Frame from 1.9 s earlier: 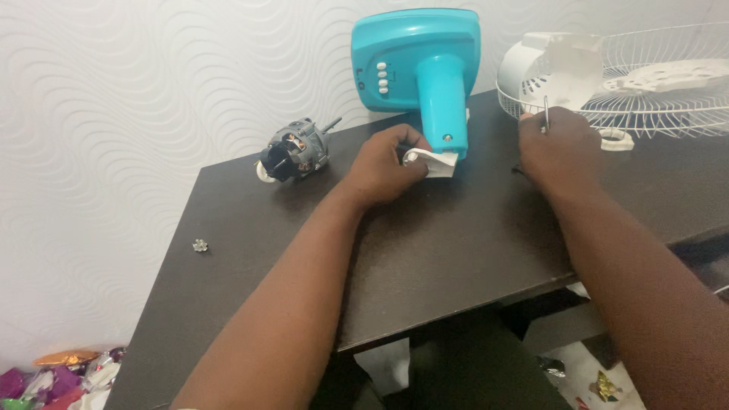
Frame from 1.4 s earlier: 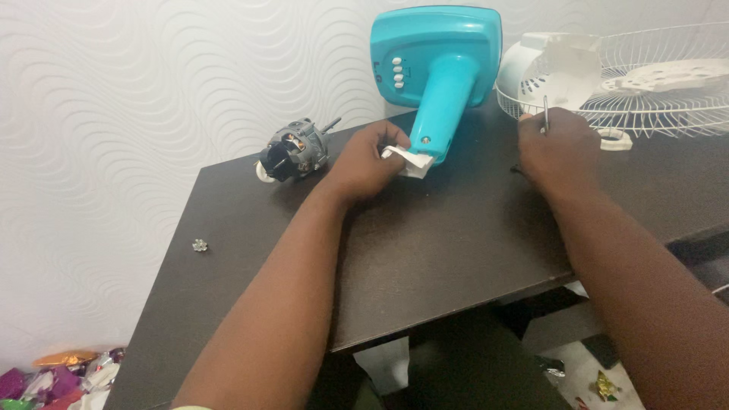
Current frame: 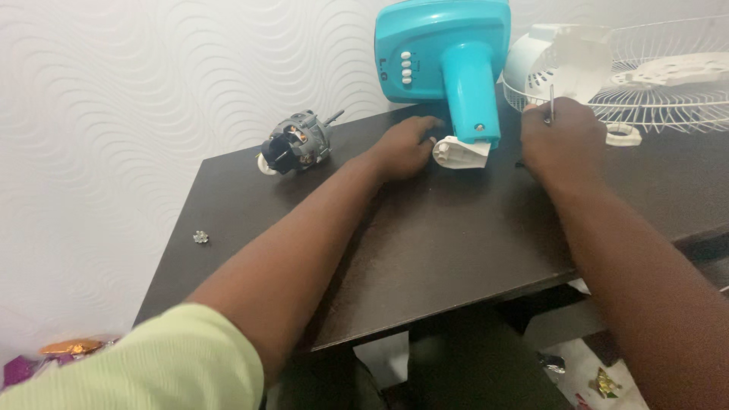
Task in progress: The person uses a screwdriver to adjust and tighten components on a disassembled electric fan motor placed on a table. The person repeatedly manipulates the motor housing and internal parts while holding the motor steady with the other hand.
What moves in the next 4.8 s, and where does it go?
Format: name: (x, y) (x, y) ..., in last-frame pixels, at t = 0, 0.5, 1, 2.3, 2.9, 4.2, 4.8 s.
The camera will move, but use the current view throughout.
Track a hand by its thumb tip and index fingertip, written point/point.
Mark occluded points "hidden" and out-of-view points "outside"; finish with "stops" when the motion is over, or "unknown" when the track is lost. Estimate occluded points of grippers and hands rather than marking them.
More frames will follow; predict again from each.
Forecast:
yellow-handled screwdriver: (551, 109) (554, 106) (557, 106) (546, 107) (582, 100) (548, 121) (568, 95)
white plastic pin: hidden hidden hidden (464, 74) (529, 111) (514, 140) (515, 152)
left hand: (434, 142)/(442, 123) (457, 151)/(466, 133) (454, 145)/(457, 127) (451, 89)/(440, 80) (515, 112)/(507, 99) (232, 102)/(234, 102) (240, 125)/(244, 127)
right hand: (532, 106)/(544, 117) (538, 104)/(546, 117) (542, 103)/(549, 116) (519, 101)/(523, 117) (549, 93)/(545, 102) (529, 144)/(554, 147) (549, 116)/(563, 113)

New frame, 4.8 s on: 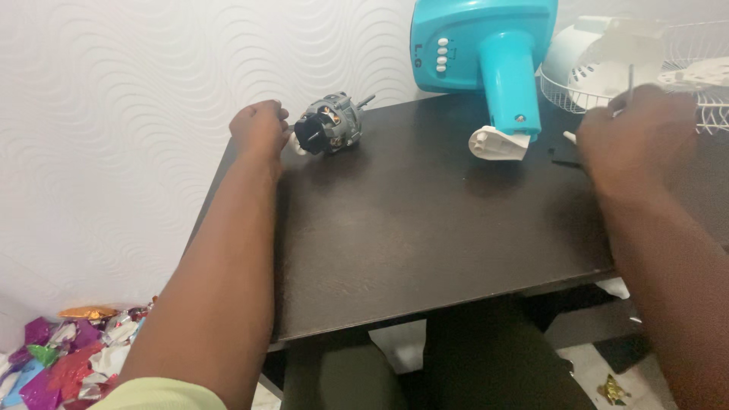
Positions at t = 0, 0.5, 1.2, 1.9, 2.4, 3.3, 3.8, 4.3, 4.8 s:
yellow-handled screwdriver: (630, 91) (450, 45) (380, 111) (370, 115) (372, 117) (374, 115) (375, 105) (378, 93) (381, 93)
left hand: (277, 102)/(280, 105) (294, 116)/(285, 135) (289, 115)/(296, 137) (278, 117)/(269, 127) (288, 124)/(274, 128) (280, 108)/(279, 113) (275, 103)/(287, 102) (272, 92)/(288, 96) (286, 88)/(309, 90)
right hand: (605, 113)/(622, 110) (446, 62)/(440, 48) (362, 121)/(373, 110) (332, 126)/(363, 119) (332, 128)/(356, 116) (341, 130)/(364, 120) (352, 108)/(362, 127) (366, 96)/(363, 122) (370, 96)/(365, 120)

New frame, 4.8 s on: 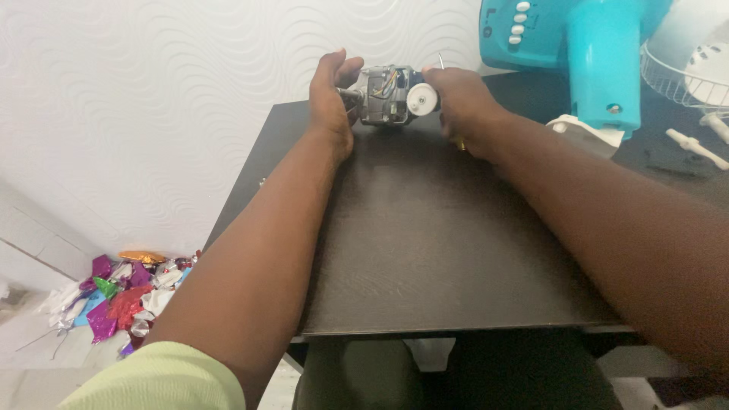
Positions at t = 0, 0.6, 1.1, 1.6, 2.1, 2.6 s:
metal fan motor: (393, 95) (374, 102) (361, 102) stops
yellow-handled screwdriver: (442, 65) (444, 68) (420, 90) (414, 99) (412, 117) (415, 135)
left hand: (337, 54)/(360, 58) (329, 66)/(337, 76) (320, 73)/(317, 76) (337, 68)/(323, 86) (352, 70)/(323, 86) (366, 77)/(331, 88)
right hand: (429, 68)/(419, 96) (425, 66)/(426, 92) (407, 97)/(412, 113) (407, 104)/(403, 118) (406, 107)/(406, 121) (403, 118)/(403, 123)

